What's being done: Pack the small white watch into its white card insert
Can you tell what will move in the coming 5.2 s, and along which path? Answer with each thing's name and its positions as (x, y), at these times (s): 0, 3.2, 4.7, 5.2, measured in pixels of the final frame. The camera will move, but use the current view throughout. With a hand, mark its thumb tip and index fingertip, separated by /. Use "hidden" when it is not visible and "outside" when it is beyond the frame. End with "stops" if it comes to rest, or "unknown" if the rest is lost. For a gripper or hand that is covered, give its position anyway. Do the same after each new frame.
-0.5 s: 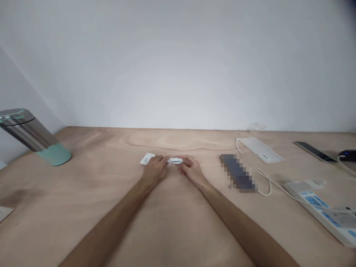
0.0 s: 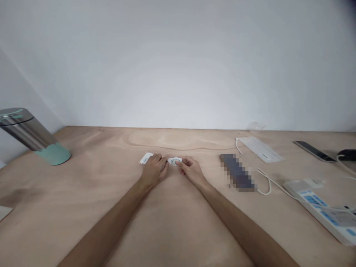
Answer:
white card insert in clear sleeve: (150, 159) (150, 159) (167, 164) (169, 165)
left hand: (168, 163)/(170, 158) (208, 182)/(197, 190) (174, 170)/(170, 161) (176, 171)/(173, 163)
right hand: (177, 161)/(178, 162) (186, 153)/(187, 159) (182, 157)/(184, 154) (179, 159)/(181, 160)

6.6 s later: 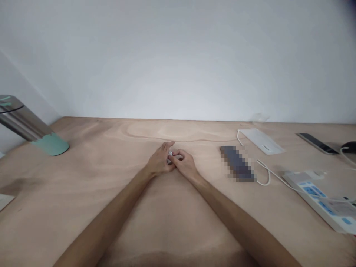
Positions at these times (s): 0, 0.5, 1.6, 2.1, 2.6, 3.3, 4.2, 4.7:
white card insert in clear sleeve: (168, 157) (167, 156) (171, 150) (170, 149) (169, 149) (168, 149) (169, 150) (170, 151)
left hand: (175, 163)/(176, 143) (164, 150)/(163, 140) (173, 146)/(166, 144) (174, 148)/(170, 144) (174, 148)/(168, 144) (172, 147)/(166, 144) (173, 149)/(169, 145) (167, 148)/(168, 144)
right hand: (170, 155)/(172, 156) (177, 151)/(177, 152) (177, 149)/(181, 148) (178, 149)/(178, 147) (179, 148)/(180, 148) (184, 149)/(181, 143) (181, 148)/(178, 145) (179, 149)/(181, 146)

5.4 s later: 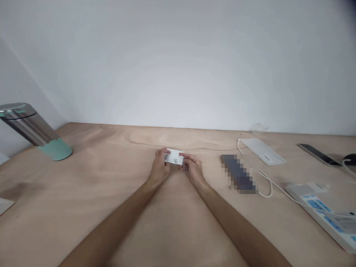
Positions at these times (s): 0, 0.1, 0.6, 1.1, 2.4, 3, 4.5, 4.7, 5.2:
left hand: (164, 164)/(171, 153) (165, 161)/(168, 151) (169, 155)/(163, 151) (166, 161)/(168, 153) (169, 154)/(170, 155) (169, 152)/(169, 154) (171, 161)/(169, 149) (170, 159)/(169, 152) (168, 158)/(169, 152)

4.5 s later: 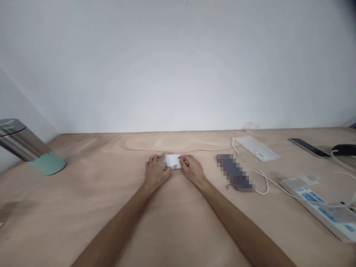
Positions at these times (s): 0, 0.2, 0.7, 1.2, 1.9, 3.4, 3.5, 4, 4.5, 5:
left hand: (168, 166)/(165, 154) (167, 163)/(166, 157) (165, 163)/(165, 157) (164, 162)/(164, 155) (166, 160)/(165, 156) (167, 167)/(167, 159) (167, 167)/(167, 159) (168, 164)/(167, 159) (166, 158)/(161, 150) (166, 162)/(165, 157)
right hand: (182, 160)/(179, 158) (182, 161)/(178, 160) (179, 168)/(176, 158) (180, 160)/(180, 154) (179, 160)/(180, 162) (184, 158)/(185, 152) (187, 158)/(185, 152) (186, 162)/(181, 153) (182, 157)/(181, 156) (178, 162)/(180, 157)

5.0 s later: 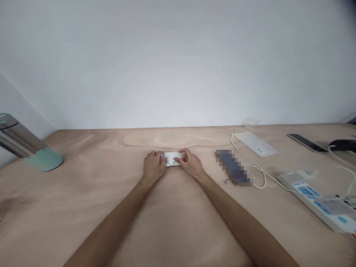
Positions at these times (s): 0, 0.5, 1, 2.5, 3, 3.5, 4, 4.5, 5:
left hand: (165, 157)/(164, 153) (165, 157)/(165, 155) (164, 159)/(165, 155) (177, 170)/(173, 156) (177, 171)/(174, 156) (177, 171)/(174, 157) (177, 169)/(173, 157) stops
right hand: (177, 158)/(179, 153) (182, 158)/(180, 149) (185, 157)/(182, 157) (176, 164)/(174, 161) (177, 164)/(173, 163) (176, 164)/(173, 164) (177, 162)/(177, 163) (181, 157)/(183, 160) (187, 152)/(188, 151)

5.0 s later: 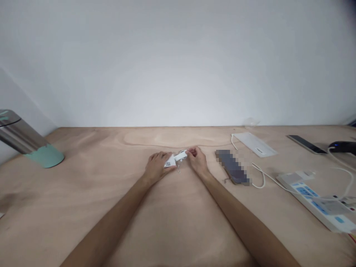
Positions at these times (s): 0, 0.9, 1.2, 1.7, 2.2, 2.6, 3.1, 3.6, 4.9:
white card insert in clear sleeve: (168, 161) (159, 156) stops
left hand: (175, 166)/(174, 153) (173, 160)/(173, 159) (172, 159)/(172, 157) (173, 162)/(175, 156) (172, 158)/(173, 156) (176, 164)/(174, 157) (173, 163)/(174, 162) (171, 161)/(173, 158) (171, 161)/(172, 158)
right hand: (187, 151)/(188, 150) (181, 152)/(179, 152) (181, 151)/(179, 152) (180, 153)/(179, 154) (179, 154)/(178, 154) (179, 153)/(178, 151) (178, 157)/(176, 156) stops

